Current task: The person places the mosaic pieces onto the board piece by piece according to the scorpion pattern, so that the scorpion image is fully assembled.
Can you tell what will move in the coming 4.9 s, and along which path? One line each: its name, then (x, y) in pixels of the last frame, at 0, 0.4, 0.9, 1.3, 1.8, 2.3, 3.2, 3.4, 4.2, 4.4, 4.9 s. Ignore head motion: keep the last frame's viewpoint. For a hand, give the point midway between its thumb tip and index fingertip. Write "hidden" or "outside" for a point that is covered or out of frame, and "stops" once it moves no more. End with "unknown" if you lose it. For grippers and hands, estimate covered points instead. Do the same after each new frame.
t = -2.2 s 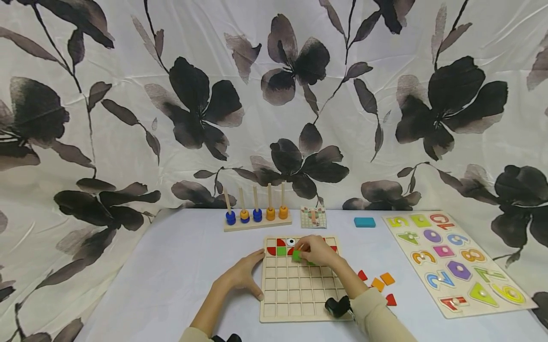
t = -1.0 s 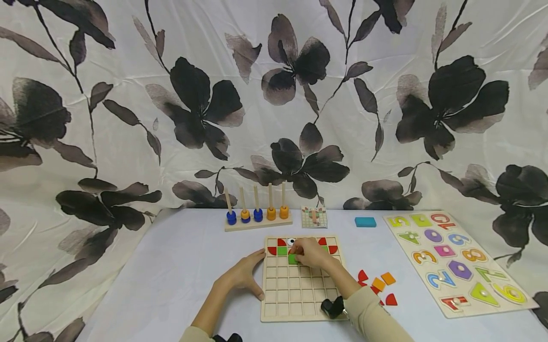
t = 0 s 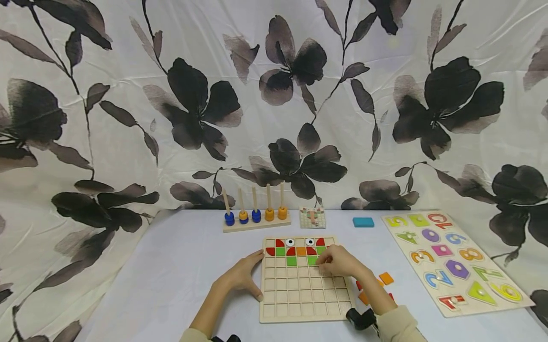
red quarter-circle tile: (361, 276) (361, 276) (361, 276) (361, 276) (361, 276) (361, 276) (357, 275) (354, 272) (340, 252) (338, 251) (338, 246)
right hand: (310, 265) (350, 268) (373, 271) (369, 277) (369, 274) (365, 268) (350, 275) (346, 270) (329, 252) (328, 248) (325, 244)

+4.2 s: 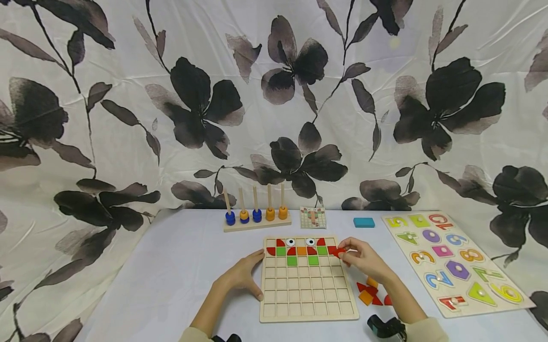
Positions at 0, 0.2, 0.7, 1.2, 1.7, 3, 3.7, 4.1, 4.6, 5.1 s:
red quarter-circle tile: (340, 252) (338, 251) (338, 246) (326, 251) (313, 266) (315, 271) stops
right hand: (329, 251) (328, 247) (326, 243) (316, 247) (304, 261) (304, 268) (305, 268) (303, 272) (305, 272) (312, 271)

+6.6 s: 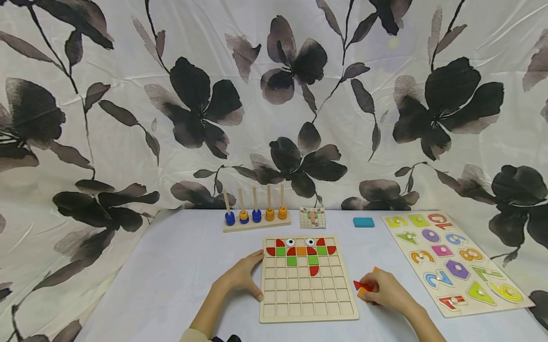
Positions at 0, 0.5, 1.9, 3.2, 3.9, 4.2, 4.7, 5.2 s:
red quarter-circle tile: (390, 297) (390, 297) (390, 297) (352, 255) (307, 250) (303, 250) (293, 255) (291, 272)
orange square tile: (363, 294) (357, 273) (357, 268) stops
red quarter-circle tile: (367, 287) (362, 270) (358, 259) stops
red triangle tile: (358, 284) (350, 272) (349, 266) stops
right hand: (350, 289) (345, 272) (380, 301) (337, 257) (300, 246) (293, 245) (287, 258) (283, 271)

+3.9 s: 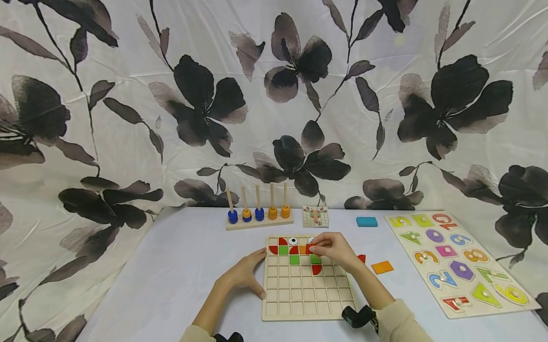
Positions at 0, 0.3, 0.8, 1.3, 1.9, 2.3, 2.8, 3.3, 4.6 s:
red quarter-circle tile: (310, 249) (306, 249) (296, 254) (293, 270) (293, 278) (294, 278) (294, 279) (294, 279) (295, 265)
right hand: (303, 245) (296, 244) (290, 256) (286, 270) (286, 278) (285, 279) (285, 279) (286, 280) (287, 262)

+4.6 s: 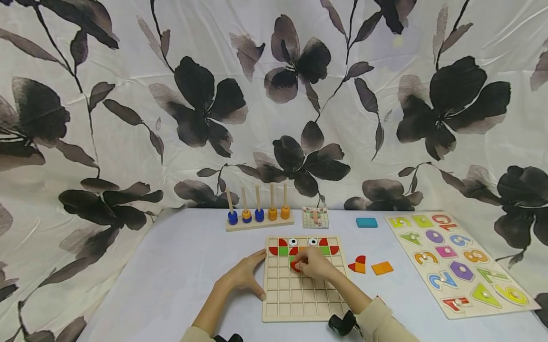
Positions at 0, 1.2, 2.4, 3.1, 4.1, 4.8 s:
right hand: (287, 263) (286, 274) (286, 273) stops

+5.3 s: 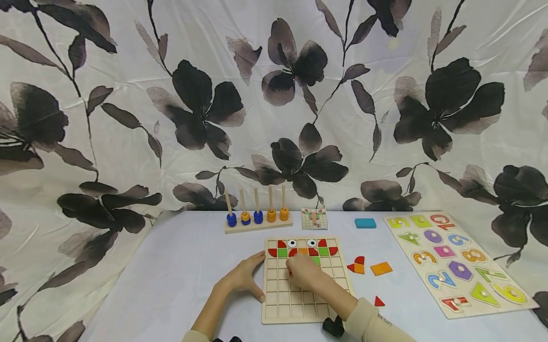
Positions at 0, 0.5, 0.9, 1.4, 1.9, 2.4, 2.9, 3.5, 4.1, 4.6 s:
orange square tile: (359, 269) (359, 269) (359, 269) (359, 269) (359, 269) (359, 269) (359, 269) (331, 251) (304, 255) (304, 261)
right hand: (285, 272) (282, 274) (288, 274) (293, 270) (342, 256) (347, 272) (348, 270) (322, 253) (295, 256) (296, 259)

